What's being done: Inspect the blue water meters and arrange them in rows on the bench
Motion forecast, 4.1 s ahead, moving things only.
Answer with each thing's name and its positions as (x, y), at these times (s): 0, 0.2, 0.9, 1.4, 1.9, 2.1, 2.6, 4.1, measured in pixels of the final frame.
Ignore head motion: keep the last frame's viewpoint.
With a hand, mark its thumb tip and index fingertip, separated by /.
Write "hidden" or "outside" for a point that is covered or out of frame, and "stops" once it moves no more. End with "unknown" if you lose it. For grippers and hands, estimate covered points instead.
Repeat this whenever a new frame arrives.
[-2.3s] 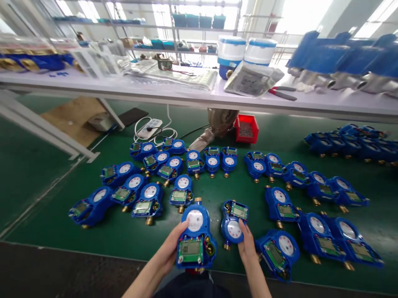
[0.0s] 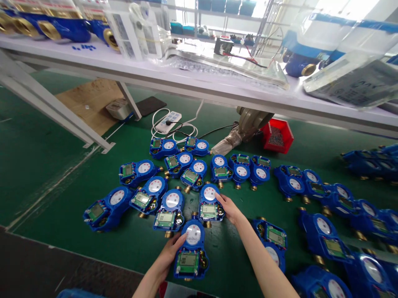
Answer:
right hand: (216, 194)/(213, 194) (221, 195)/(216, 196) (316, 265)/(310, 254) (294, 241)/(287, 232) stops

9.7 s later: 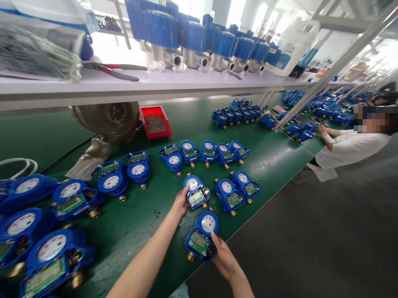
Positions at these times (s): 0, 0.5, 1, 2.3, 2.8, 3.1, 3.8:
blue water meter: (195, 192) (150, 213) (129, 227) (132, 224) stops
blue water meter: (203, 235) (204, 231) (202, 236) (247, 242) (245, 235) (250, 236) (242, 195)
blue water meter: (229, 195) (229, 195) (229, 195) (202, 207) (180, 207) stops
left hand: (192, 185)/(192, 186) (143, 211)/(138, 209) (119, 221)/(118, 217) (201, 200)/(195, 195) (194, 195)/(186, 188) (247, 178)/(238, 175) unknown
right hand: (214, 232)/(207, 231) (211, 230)/(204, 226) (208, 230)/(203, 228) (256, 241)/(246, 239) (252, 231)/(242, 231) (256, 233)/(247, 232) (245, 191)/(240, 194)

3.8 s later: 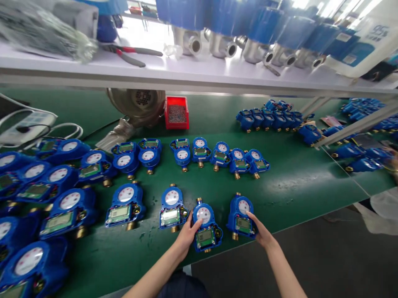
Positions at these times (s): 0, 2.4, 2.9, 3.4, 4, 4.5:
blue water meter: (124, 205) (115, 202) (119, 202) (108, 203) (94, 188) (95, 187)
blue water meter: (242, 217) (238, 197) stops
blue water meter: (93, 166) hidden (119, 163) (84, 206) (102, 260) (116, 254)
right hand: (247, 213)/(241, 213) (122, 189)/(131, 194) (125, 188)/(144, 192) (118, 190)/(124, 192) (114, 176)/(119, 181) (107, 198)/(129, 188)

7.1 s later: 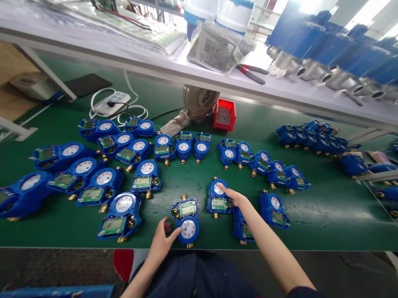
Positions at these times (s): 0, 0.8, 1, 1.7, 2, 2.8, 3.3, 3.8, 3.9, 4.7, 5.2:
blue water meter: hidden (217, 173) (195, 176) (184, 172) (176, 183) (171, 180) stops
blue water meter: (187, 220) (211, 216) (210, 216) (208, 214) (208, 214) (208, 214) (210, 214) (207, 215) stops
left hand: (180, 226)/(171, 217) (210, 217)/(204, 207) (206, 218)/(200, 206) (174, 214)/(177, 212) (163, 220)/(167, 221) (169, 219)/(171, 221) (187, 226)/(189, 226) (204, 254)/(208, 247) (200, 254)/(205, 251) (203, 224)/(199, 214) (199, 223)/(197, 217)

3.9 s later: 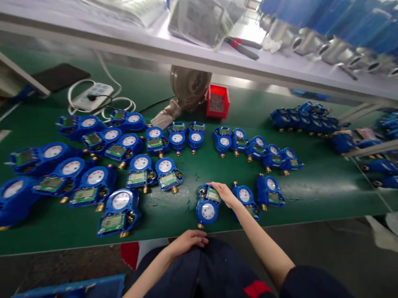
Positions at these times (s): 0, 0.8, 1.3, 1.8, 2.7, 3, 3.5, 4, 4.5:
left hand: (204, 239)/(209, 235) (205, 212)/(200, 203) (201, 211)/(199, 206) (171, 210)/(168, 209) stops
right hand: (214, 183)/(207, 184) (230, 195)/(225, 189) (225, 195)/(223, 189) stops

